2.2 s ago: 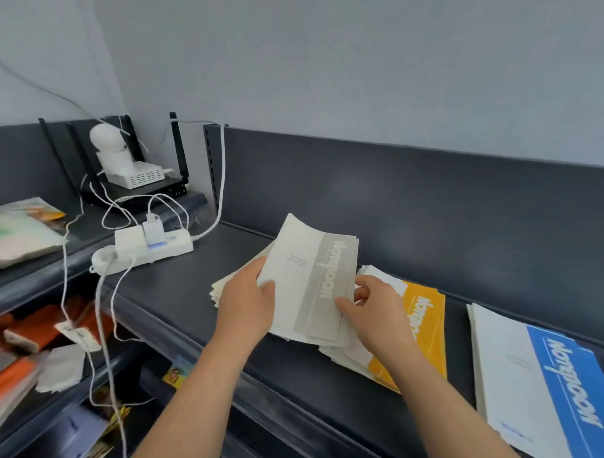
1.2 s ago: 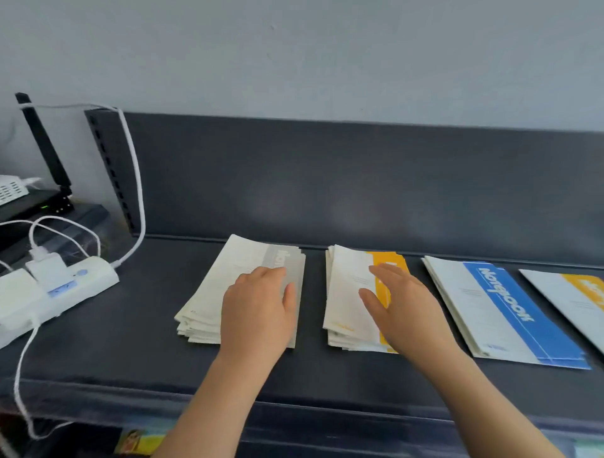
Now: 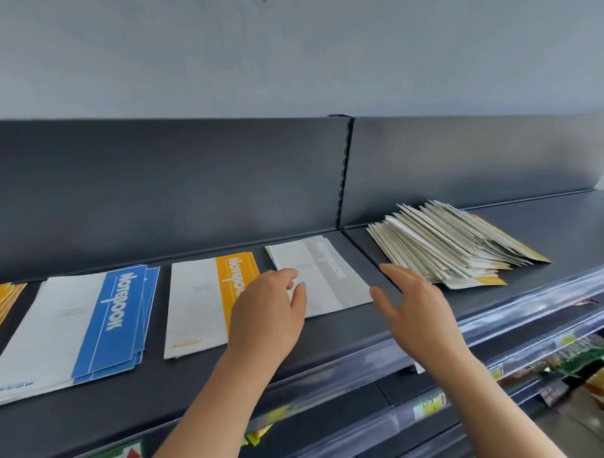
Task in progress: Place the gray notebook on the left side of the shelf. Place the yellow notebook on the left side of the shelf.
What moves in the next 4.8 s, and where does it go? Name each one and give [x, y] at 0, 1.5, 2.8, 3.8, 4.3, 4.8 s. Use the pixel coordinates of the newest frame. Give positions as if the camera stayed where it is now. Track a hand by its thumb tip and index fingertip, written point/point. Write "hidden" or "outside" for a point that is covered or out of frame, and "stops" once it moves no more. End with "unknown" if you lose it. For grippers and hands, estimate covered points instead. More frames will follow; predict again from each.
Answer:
yellow and white notebook: [505, 238] [512, 223] [479, 226] [316, 269] [306, 265] [225, 282]
gray and white notebook: hidden [505, 217] [483, 208] [346, 245] [339, 262] [319, 275]
left hand: [299, 275]/[298, 260] [462, 218]/[461, 220] [459, 221]/[450, 211] [291, 270]/[293, 258] [280, 263]/[275, 245] [189, 284]/[191, 267]
right hand: [372, 285]/[380, 260] [509, 231]/[488, 230] [494, 222]/[487, 209] [353, 260]/[343, 255] [340, 263]/[337, 250] [256, 274]/[255, 267]

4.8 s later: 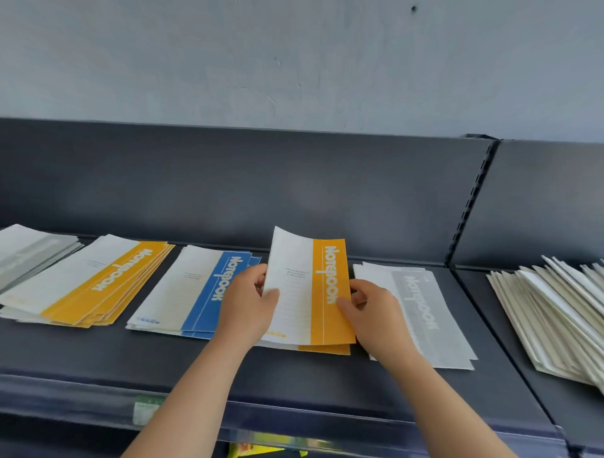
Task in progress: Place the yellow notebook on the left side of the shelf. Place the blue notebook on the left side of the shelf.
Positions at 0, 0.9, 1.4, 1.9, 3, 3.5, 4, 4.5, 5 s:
blue and white notebooks: outside outside outside outside outside [599, 295] [485, 287] [336, 287] [266, 283]
left hand: [275, 284]/[280, 269] [367, 285]/[366, 273] [578, 302]/[559, 290] outside outside outside [526, 315]/[514, 292] [325, 308]/[315, 290] [237, 293]/[232, 274]
right hand: [337, 293]/[339, 285] [445, 320]/[451, 305] outside outside outside outside [601, 318]/[587, 286] [404, 312]/[400, 283] [306, 296]/[302, 274]

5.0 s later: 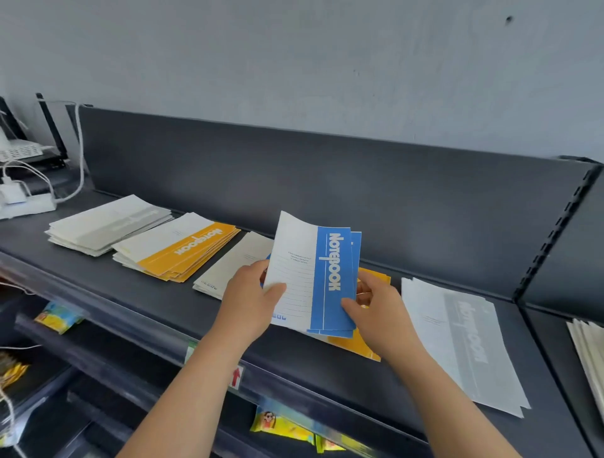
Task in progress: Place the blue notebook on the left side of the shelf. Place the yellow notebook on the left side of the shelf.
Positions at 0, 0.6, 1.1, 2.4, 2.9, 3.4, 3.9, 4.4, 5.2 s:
blue and white notebooks: [311, 278] [261, 269] [278, 262] stops
left hand: [283, 277]/[282, 260] [231, 260]/[230, 250] [243, 247]/[246, 231] outside outside outside outside outside outside
right hand: [344, 293]/[345, 273] [272, 280]/[278, 276] [288, 270]/[300, 255] outside outside outside outside outside outside

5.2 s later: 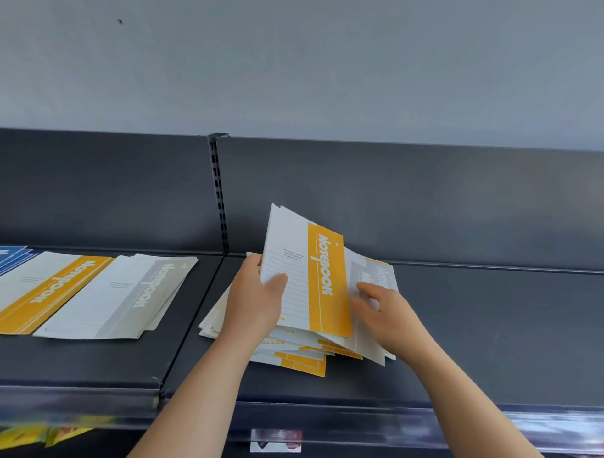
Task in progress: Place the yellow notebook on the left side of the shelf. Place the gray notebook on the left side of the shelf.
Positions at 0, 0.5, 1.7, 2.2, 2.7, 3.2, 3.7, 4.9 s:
yellow and white notebooks: [304, 274] [226, 265] outside outside outside outside stops
gray and white notebooks: [370, 281] [370, 281] [370, 281] [370, 281] [370, 281] [370, 281] [370, 281] [389, 308]
left hand: [280, 271]/[279, 260] [178, 282]/[183, 261] outside outside outside outside outside [286, 268]/[281, 275]
right hand: [356, 296]/[355, 289] [254, 274]/[262, 248] outside outside outside outside outside/[35, 300] [386, 321]/[387, 336]

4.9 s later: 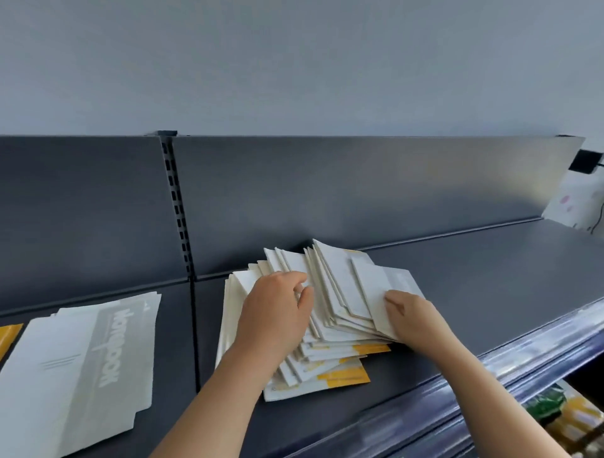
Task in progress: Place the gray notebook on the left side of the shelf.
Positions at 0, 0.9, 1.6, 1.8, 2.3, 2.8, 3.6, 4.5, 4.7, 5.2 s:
gray and white notebooks: [387, 293] [367, 291] [322, 291] [264, 304] [5, 376] outside hidden hidden hidden hidden
left hand: [307, 282]/[305, 290] [326, 278]/[313, 294] [260, 285]/[263, 301] [206, 315]/[214, 298] outside outside unknown
right hand: [397, 306]/[400, 319] [383, 291]/[368, 297] [335, 280]/[325, 262] [290, 287]/[283, 269] [126, 337]/[101, 314] [11, 377]/outside outside unknown

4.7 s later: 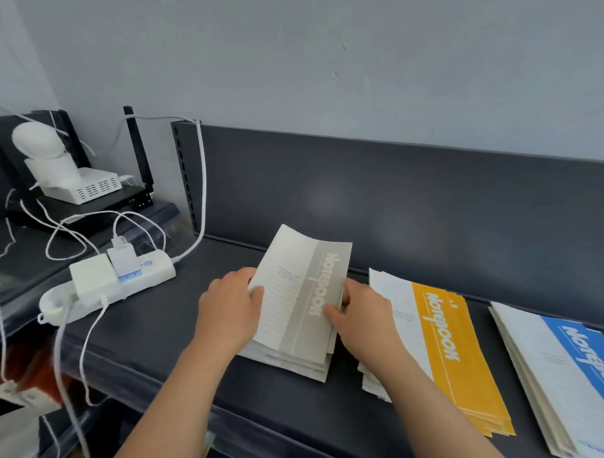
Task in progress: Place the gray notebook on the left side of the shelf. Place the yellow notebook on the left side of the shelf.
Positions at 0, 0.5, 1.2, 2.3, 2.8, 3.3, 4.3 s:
left hand: [255, 282]/[261, 278] [270, 278]/[273, 259] [552, 388]/[543, 357] outside outside outside outside
right hand: [327, 300]/[334, 295] [339, 294]/[344, 277] outside outside unknown

